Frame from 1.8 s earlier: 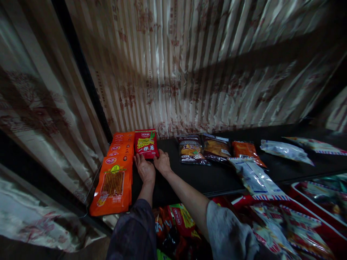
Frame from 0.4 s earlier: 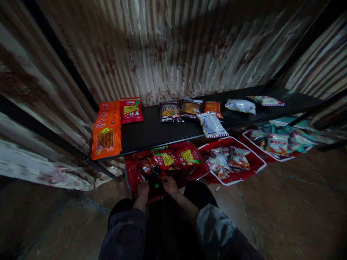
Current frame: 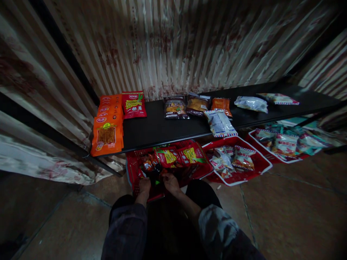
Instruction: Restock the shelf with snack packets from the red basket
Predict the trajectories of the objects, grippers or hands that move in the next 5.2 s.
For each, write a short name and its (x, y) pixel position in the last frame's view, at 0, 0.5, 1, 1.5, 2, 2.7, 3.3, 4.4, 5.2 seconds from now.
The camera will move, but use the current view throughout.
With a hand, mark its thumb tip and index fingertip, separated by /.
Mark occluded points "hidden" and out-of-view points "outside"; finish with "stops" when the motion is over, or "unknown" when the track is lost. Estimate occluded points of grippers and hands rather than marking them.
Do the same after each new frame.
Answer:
orange and black snack packet: (150, 167) (150, 165) (153, 166) (152, 167) (155, 169) (163, 177) (168, 172) (172, 204) (165, 174)
left hand: (153, 178)/(149, 176) (149, 177)/(149, 167) (153, 178)/(154, 176) (149, 178)/(151, 177) (152, 186)/(157, 184) (163, 207)/(170, 204) (145, 186)/(148, 179) (175, 208)/(175, 194) (165, 194)/(160, 172)
right hand: (166, 179)/(162, 177) (164, 179)/(160, 178) (163, 178)/(159, 178) (163, 167)/(160, 171) (167, 172)/(166, 172) (177, 190)/(175, 172) (181, 187)/(177, 168) (189, 179)/(172, 166) (166, 141)/(166, 143)

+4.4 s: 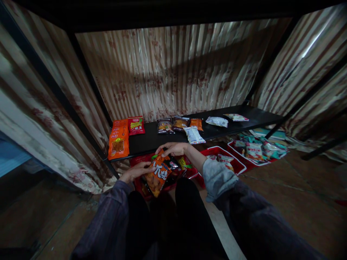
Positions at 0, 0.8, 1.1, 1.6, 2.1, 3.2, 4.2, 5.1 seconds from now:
orange and black snack packet: (157, 174) (155, 163) (152, 162) (144, 156) (146, 159) (145, 157) (154, 147) (148, 156)
left hand: (156, 169)/(158, 168) (152, 167)/(152, 162) (150, 166)/(149, 161) (145, 159)/(143, 156) (138, 151)/(139, 151) (136, 147)/(135, 149) (151, 163)/(147, 158) (137, 146)/(138, 141)
right hand: (163, 157)/(156, 154) (154, 144)/(155, 145) (152, 139)/(152, 141) (154, 160)/(153, 157) (153, 166)/(153, 162) (152, 170)/(154, 162) (157, 160)/(161, 154) (155, 167)/(156, 156)

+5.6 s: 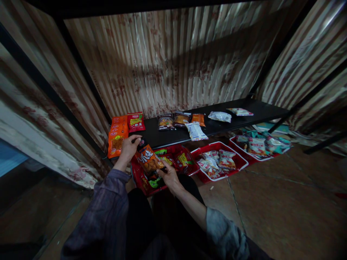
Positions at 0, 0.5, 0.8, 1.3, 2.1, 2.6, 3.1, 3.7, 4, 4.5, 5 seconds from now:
orange and black snack packet: (147, 159) (148, 160) (154, 155) (156, 147) (147, 151) (153, 164) (153, 166) (154, 167) (155, 171) (150, 170) (144, 160)
left hand: (140, 139)/(141, 138) (140, 136)/(141, 136) (139, 138)/(142, 136) (152, 146)/(149, 141) (148, 150)/(144, 146) (152, 162)/(150, 154) (152, 164)/(152, 155) (144, 150)/(144, 150) (143, 149)/(142, 152) (138, 148)/(137, 153) (129, 145)/(129, 146)
right hand: (157, 170)/(157, 160) (157, 172)/(156, 161) (160, 168)/(161, 157) (162, 162)/(162, 151) (159, 174)/(149, 164) (163, 143)/(161, 142) (158, 144)/(158, 144) (155, 145)/(156, 146) (155, 145)/(155, 145) (156, 150)/(154, 148) (153, 164)/(150, 160)

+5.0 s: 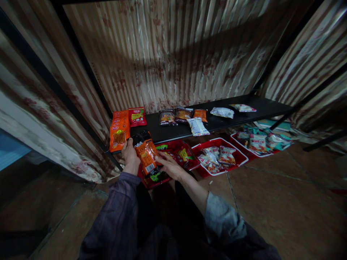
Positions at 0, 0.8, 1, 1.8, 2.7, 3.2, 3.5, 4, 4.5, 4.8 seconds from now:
orange and black snack packet: (147, 153) (156, 142) (156, 141) (154, 140) (150, 140) (150, 140) (149, 139) (151, 137) (157, 142) (156, 143)
left hand: (132, 138)/(132, 140) (152, 149)/(150, 147) (155, 154)/(151, 147) (154, 158)/(150, 146) (148, 159)/(143, 147) (148, 158)/(142, 147) (151, 157)/(143, 145) (157, 160)/(153, 146) (147, 154)/(146, 149) (149, 153)/(150, 153)
right hand: (155, 157)/(153, 153) (161, 148)/(161, 147) (161, 146)/(161, 145) (161, 146)/(161, 144) (158, 151)/(157, 145) (158, 151)/(157, 145) (160, 151)/(159, 138) (155, 146)/(151, 144) (162, 145)/(158, 146) (162, 144)/(157, 147)

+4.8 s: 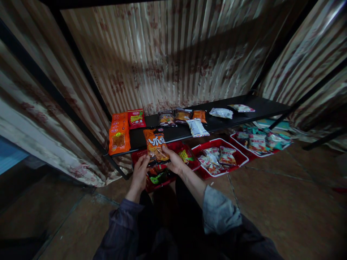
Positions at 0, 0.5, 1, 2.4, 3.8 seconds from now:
orange and black snack packet: (156, 145) (154, 147) (151, 146) (152, 155) (158, 178)
left hand: (149, 156)/(150, 155) (154, 164)/(150, 154) (152, 164)/(147, 154) (150, 162)/(148, 160) (158, 184)/(158, 185)
right hand: (162, 146)/(157, 150) (160, 147)/(157, 150) (158, 154)/(157, 149) (158, 163)/(158, 160) (163, 184)/(164, 185)

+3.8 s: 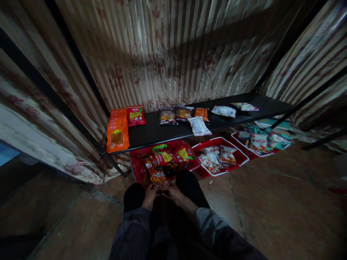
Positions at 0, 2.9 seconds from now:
red snack packet with yellow-green picture: (164, 157) (155, 159)
left hand: (158, 184)/(158, 184) (145, 170)/(143, 169)
right hand: (163, 184)/(164, 185) (155, 167)/(156, 167)

